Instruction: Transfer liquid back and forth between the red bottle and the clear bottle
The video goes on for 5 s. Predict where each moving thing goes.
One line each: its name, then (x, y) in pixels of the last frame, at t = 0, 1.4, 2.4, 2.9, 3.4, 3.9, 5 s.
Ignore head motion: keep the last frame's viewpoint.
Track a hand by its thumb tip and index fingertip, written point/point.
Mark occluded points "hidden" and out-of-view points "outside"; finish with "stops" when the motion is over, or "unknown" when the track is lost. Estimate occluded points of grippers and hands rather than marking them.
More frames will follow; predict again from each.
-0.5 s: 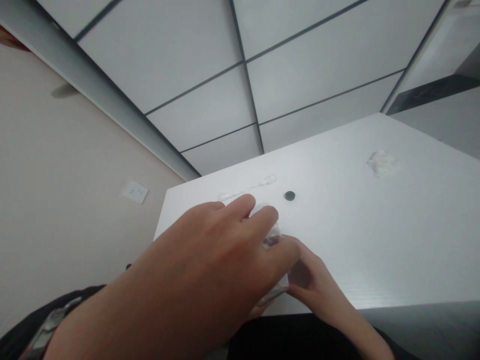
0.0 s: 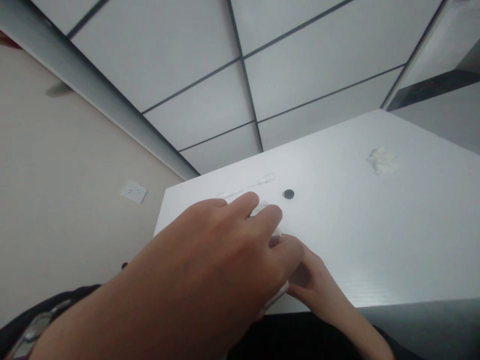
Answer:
small clear square glass bottle: (273, 268) (224, 257) (261, 262) (272, 246) (264, 254) (256, 263) (219, 225)
left hand: (262, 269)/(273, 262) (228, 279)/(245, 241) (244, 260)/(271, 254) (267, 256)/(277, 259) (277, 263)/(280, 269) (231, 264)/(271, 250) (218, 236)/(209, 213)
right hand: (271, 282)/(268, 236) (269, 280)/(267, 236) (269, 282)/(268, 236) (267, 278)/(266, 236) (268, 274)/(266, 235) (269, 283)/(268, 236) (280, 283)/(278, 239)

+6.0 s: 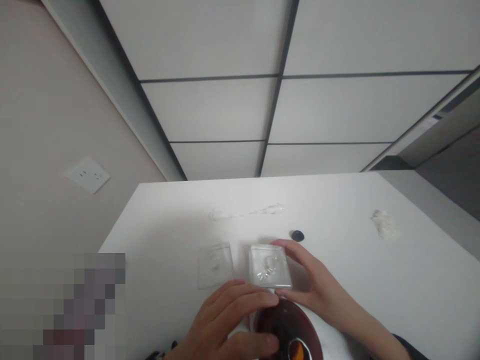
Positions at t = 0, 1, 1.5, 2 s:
large clear square glass bottle: (269, 266) (390, 354) outside outside
left hand: outside/(272, 347) outside/(265, 336) outside/(277, 304) outside/(274, 306)
right hand: (274, 288)/(271, 243) outside/(403, 309) outside/(377, 305) outside/(369, 318)

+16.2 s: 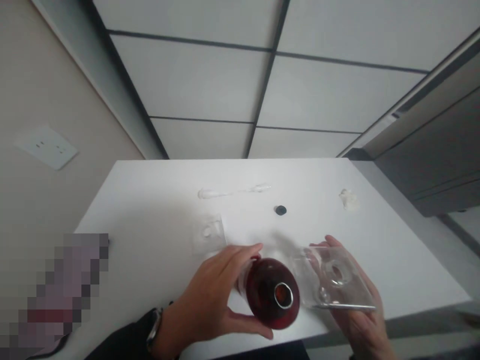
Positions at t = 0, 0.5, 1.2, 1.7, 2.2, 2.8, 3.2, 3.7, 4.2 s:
large clear square glass bottle: (334, 279) (336, 269) (355, 281) (365, 297) (385, 331) hidden hidden hidden hidden
left hand: (273, 345)/(262, 252) (276, 355)/(264, 257) (196, 232)/(191, 209) (200, 254)/(188, 201) (196, 235)/(191, 206) (198, 242)/(192, 205) (200, 240)/(193, 206) (190, 222)/(188, 206) (166, 210)/(163, 200)
right hand: (344, 306)/(329, 244) (336, 293)/(332, 248) (379, 290)/(339, 235) (362, 312)/(332, 229) (353, 313)/(343, 227) (367, 352)/(341, 245) outside/(332, 266) outside/(286, 261) outside/(259, 255)

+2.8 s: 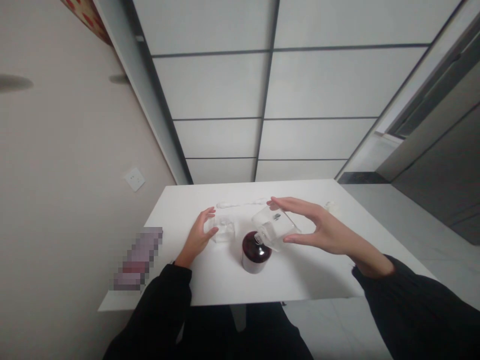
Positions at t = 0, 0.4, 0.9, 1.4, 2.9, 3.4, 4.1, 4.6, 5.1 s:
large clear square glass bottle: (275, 225) (271, 226) (266, 228) (265, 227) (278, 229) (249, 221) stops
left hand: (218, 227)/(214, 209) (219, 226)/(215, 210) (213, 218)/(212, 210) (199, 211)/(197, 206) (204, 213)/(202, 208) (226, 236)/(218, 214) (226, 234)/(220, 215) (228, 236)/(218, 207) (228, 234)/(216, 205)
right hand: (280, 241)/(269, 201) (276, 242)/(259, 202) (267, 244)/(247, 204) (260, 243)/(240, 206) (282, 237)/(272, 201) (262, 228)/(262, 211) (252, 239)/(251, 217) (264, 229)/(259, 210) (266, 221)/(267, 216)

